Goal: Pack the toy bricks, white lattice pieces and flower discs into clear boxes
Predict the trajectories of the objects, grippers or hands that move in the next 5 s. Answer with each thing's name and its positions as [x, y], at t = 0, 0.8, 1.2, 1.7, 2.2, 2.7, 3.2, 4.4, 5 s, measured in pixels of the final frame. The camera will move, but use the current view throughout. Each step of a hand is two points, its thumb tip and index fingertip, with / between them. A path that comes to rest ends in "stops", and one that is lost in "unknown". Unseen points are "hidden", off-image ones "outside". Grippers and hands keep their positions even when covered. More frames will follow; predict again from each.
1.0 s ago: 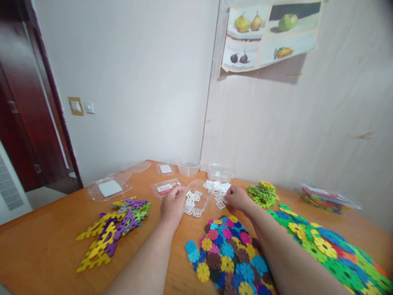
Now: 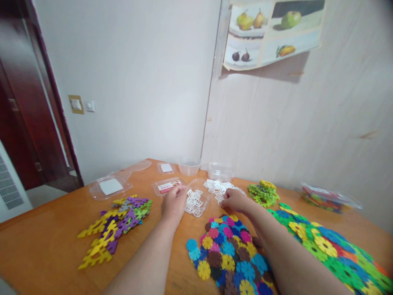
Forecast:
right hand: [223, 204]/[227, 202] [236, 187]/[233, 185] [230, 195]/[226, 198] [224, 200]/[227, 198] [222, 193]/[224, 193] [227, 197]/[229, 194] [225, 193]/[226, 194] [230, 186]/[229, 191] [222, 198]/[222, 199]

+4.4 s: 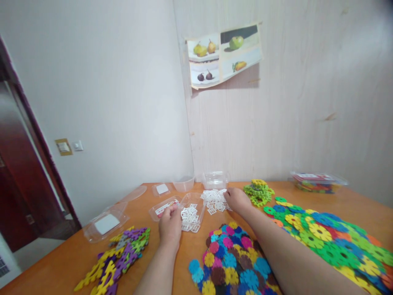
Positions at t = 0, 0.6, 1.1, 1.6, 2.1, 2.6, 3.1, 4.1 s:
right hand: [226, 193]/[226, 198] [220, 207]/[221, 208] [223, 200]/[224, 203] [213, 190]/[210, 191] [221, 209]/[222, 209] [215, 195]/[215, 196] [224, 210]/[225, 206] [225, 207]/[226, 204]

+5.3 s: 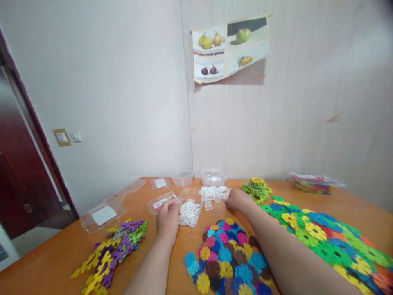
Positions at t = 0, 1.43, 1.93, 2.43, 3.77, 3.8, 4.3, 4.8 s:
right hand: [228, 204]/[228, 201] [228, 207]/[228, 205] [226, 195]/[227, 201] [201, 195]/[198, 197] [206, 195]/[208, 192] [206, 196]/[209, 193] [223, 188]/[223, 190] [223, 192]/[223, 197]

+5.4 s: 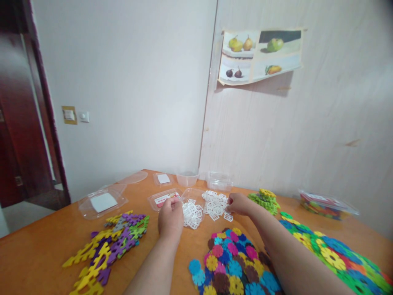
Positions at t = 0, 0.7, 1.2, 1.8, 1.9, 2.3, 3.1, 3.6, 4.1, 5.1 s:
right hand: [230, 211]/[231, 207] [217, 209]/[219, 206] [215, 199]/[218, 199] [221, 211]/[223, 208] [222, 209]/[224, 207] [217, 194]/[217, 199] [221, 194]/[221, 201] [210, 209]/[210, 207] [217, 205]/[219, 211] [223, 206]/[222, 208]

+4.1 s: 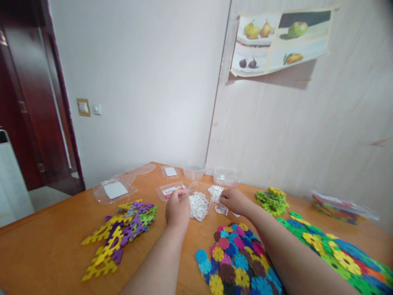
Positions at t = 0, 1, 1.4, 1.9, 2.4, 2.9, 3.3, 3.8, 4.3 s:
white lattice piece: hidden hidden hidden hidden hidden [224, 214] [224, 214] [223, 210] [228, 205]
right hand: [223, 199]/[225, 205] [229, 201]/[228, 203] [229, 192]/[230, 198] [221, 213]/[221, 208] [223, 212]/[223, 209] [224, 189]/[225, 195] [225, 214]/[226, 208] [226, 212]/[226, 206] [225, 199]/[227, 197]

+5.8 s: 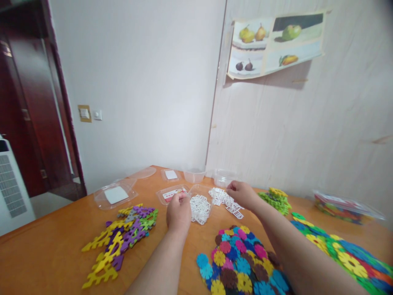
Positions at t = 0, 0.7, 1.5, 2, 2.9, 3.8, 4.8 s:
right hand: [227, 192]/[229, 194] [227, 196]/[230, 197] [239, 218]/[241, 220] [229, 192]/[226, 196] unknown

